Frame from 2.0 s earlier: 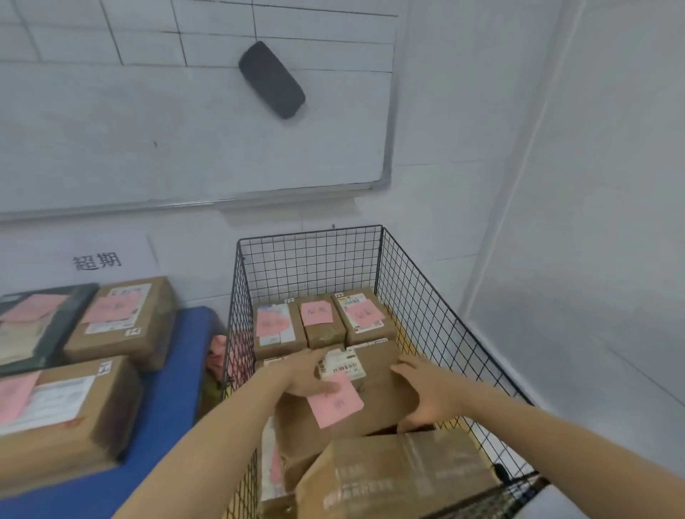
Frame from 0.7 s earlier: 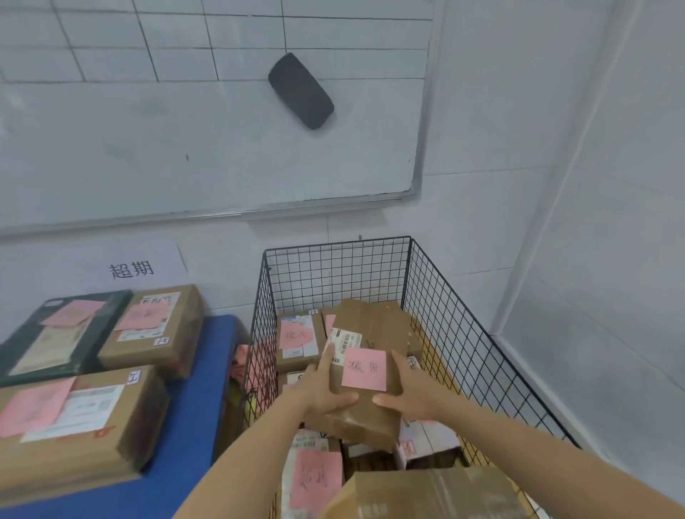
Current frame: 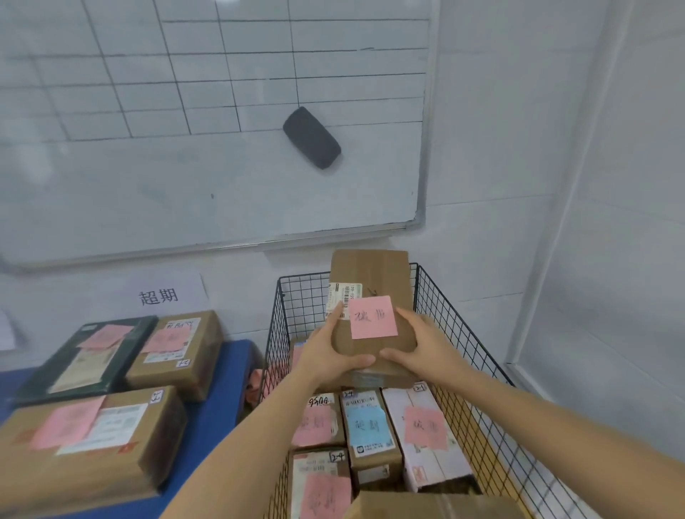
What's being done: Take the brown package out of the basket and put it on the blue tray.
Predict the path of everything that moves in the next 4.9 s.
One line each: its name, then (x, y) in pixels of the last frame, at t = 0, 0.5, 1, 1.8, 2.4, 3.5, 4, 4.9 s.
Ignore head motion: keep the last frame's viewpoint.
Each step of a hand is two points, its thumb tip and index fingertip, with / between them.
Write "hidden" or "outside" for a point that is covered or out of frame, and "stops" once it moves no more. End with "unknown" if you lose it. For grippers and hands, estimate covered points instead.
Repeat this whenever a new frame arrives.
wide brown box with pink note and small label: (371, 316) (356, 294) (329, 286) (97, 286) outside outside stops
left hand: (376, 359)/(340, 301) (361, 332)/(318, 285) (323, 319)/(283, 278) (46, 329)/(14, 284) outside outside outside (141, 333)/(163, 297)
right hand: (377, 352)/(397, 303) (369, 321)/(392, 271) (329, 289)/(356, 246) (43, 312)/(92, 252) outside outside outside (162, 348)/(190, 295)

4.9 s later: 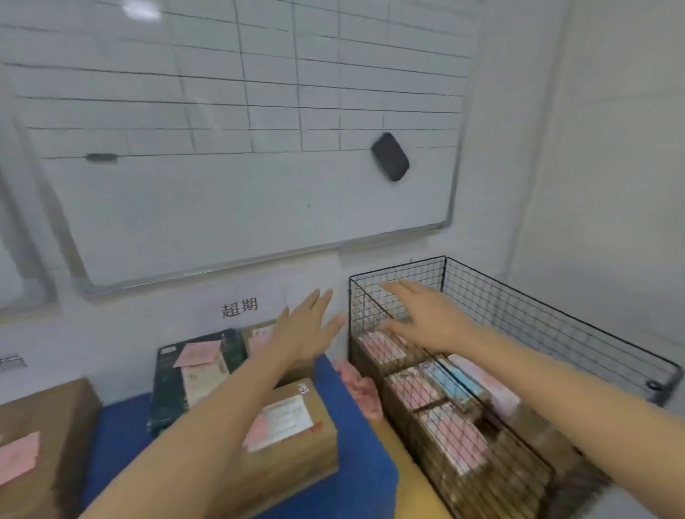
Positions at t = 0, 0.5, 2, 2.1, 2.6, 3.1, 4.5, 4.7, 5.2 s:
long brown box with pink note and scribbled label: (530, 455) (530, 455) (506, 452) (503, 447) (476, 363) (448, 381) (438, 380) (438, 384) (440, 374)
left hand: (343, 314)/(332, 287) (526, 329)/(495, 301) (581, 425)/(503, 392) (570, 425)/(514, 404) (528, 355)/(489, 338) (471, 359)/(432, 344) (488, 361)/(439, 343) (494, 367)/(442, 346) (502, 374)/(447, 335)
right hand: (379, 319)/(379, 277) (546, 330)/(535, 292) (596, 439)/(526, 399) (589, 433)/(525, 395) (544, 356)/(502, 317) (505, 348)/(483, 326) (498, 347)/(481, 311) (491, 340)/(478, 317) (491, 351)/(477, 322)

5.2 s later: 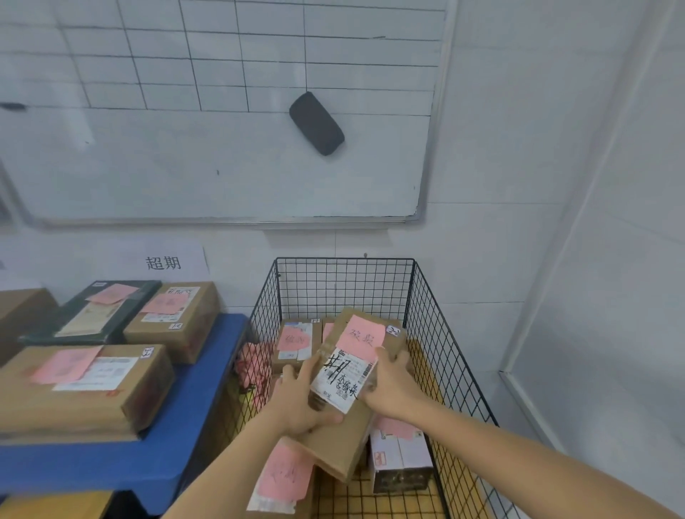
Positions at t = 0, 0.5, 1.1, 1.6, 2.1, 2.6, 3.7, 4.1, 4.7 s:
long brown box with pink note and scribbled label: (348, 391) (341, 377) (336, 370) (338, 365) (343, 355) (342, 325) (286, 293) (130, 255) outside
left hand: (345, 420)/(317, 350) (333, 406)/(311, 351) (349, 403)/(323, 360) (350, 399)/(324, 355) (352, 388)/(327, 343) (350, 360)/(319, 307) (288, 327)/(245, 274) (157, 289)/(121, 236) outside
right hand: (357, 388)/(371, 348) (341, 401)/(355, 343) (341, 400)/(360, 347) (344, 395)/(365, 345) (355, 370)/(367, 323) (355, 336)/(363, 289) (310, 292)/(319, 240) (160, 273)/(178, 221) outside

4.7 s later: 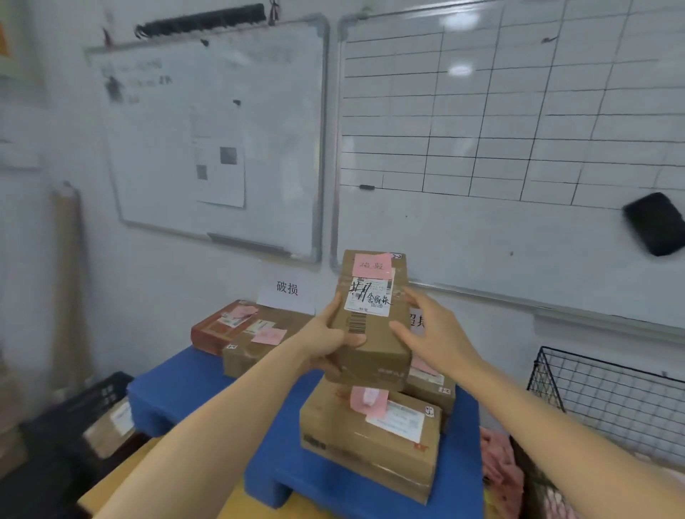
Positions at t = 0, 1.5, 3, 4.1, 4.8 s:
long brown box with pink note and scribbled label: (371, 316) (244, 320) (245, 298) stops
left hand: (362, 343)/(338, 297) (199, 305)/(204, 286) (305, 291)/(313, 272) outside/(679, 401) outside/(602, 473)
right hand: (390, 320)/(397, 283) (217, 292)/(232, 272) (323, 300)/(335, 277) outside outside/(657, 516)

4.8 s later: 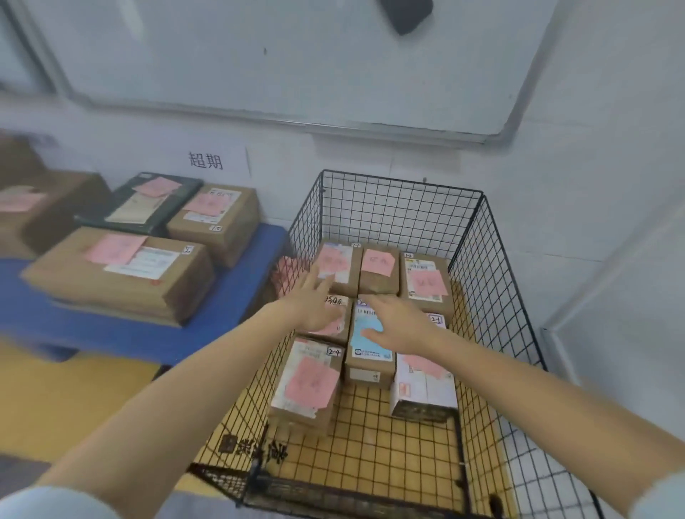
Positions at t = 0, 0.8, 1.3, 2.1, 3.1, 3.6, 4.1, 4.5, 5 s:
small brown box with pink note, marked 2-4: (308, 385) (305, 391) (327, 372) (390, 321) (391, 326) (392, 324) (394, 285) (384, 253) (343, 191)
left hand: (344, 308)/(330, 270) (312, 383)/(296, 347) (320, 354)/(323, 320) (386, 327)/(376, 278) (390, 336)/(373, 286) (391, 329)/(372, 285) (386, 293)/(373, 250) (375, 259)/(360, 217) (334, 190)/(319, 154)
right hand: (365, 328)/(362, 293) (319, 414)/(324, 371) (334, 383)/(342, 334) (398, 329)/(414, 288) (395, 339)/(404, 305) (394, 331)/(407, 296) (395, 294)/(410, 264) (392, 261)/(414, 221) (342, 194)/(361, 151)

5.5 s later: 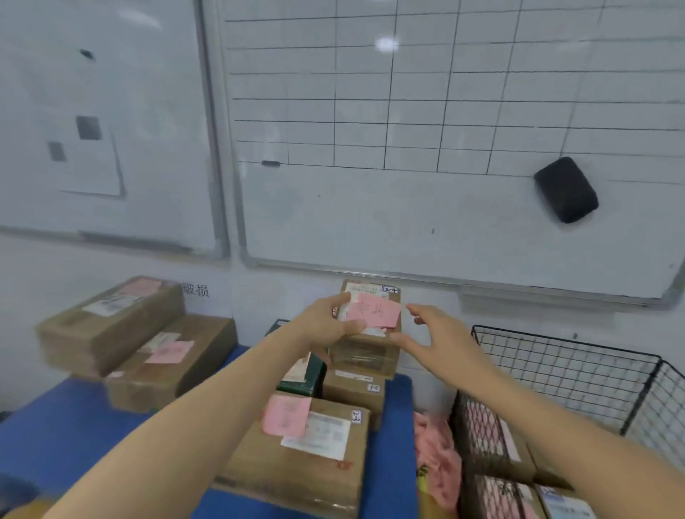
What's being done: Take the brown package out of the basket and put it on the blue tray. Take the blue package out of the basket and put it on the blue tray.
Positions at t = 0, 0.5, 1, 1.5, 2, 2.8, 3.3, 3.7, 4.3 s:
small brown box with pink note, marked 2-4: (368, 324) (303, 322) (291, 322) (291, 325) (286, 322) stops
small box with blue note: (565, 505) (565, 505) (565, 505) (565, 505) (565, 505) (565, 505) outside outside (613, 508)
left hand: (363, 323)/(347, 292) (291, 316)/(281, 293) (280, 315)/(272, 295) (278, 316)/(275, 296) (330, 295)/(324, 271) (633, 505)/(602, 450) outside outside (637, 516)/(589, 439)
right hand: (389, 333)/(399, 299) (303, 319)/(313, 294) (286, 322)/(300, 293) (280, 328)/(292, 306) (362, 305)/(374, 281) outside/(617, 494) outside outside (622, 516)/(607, 463)

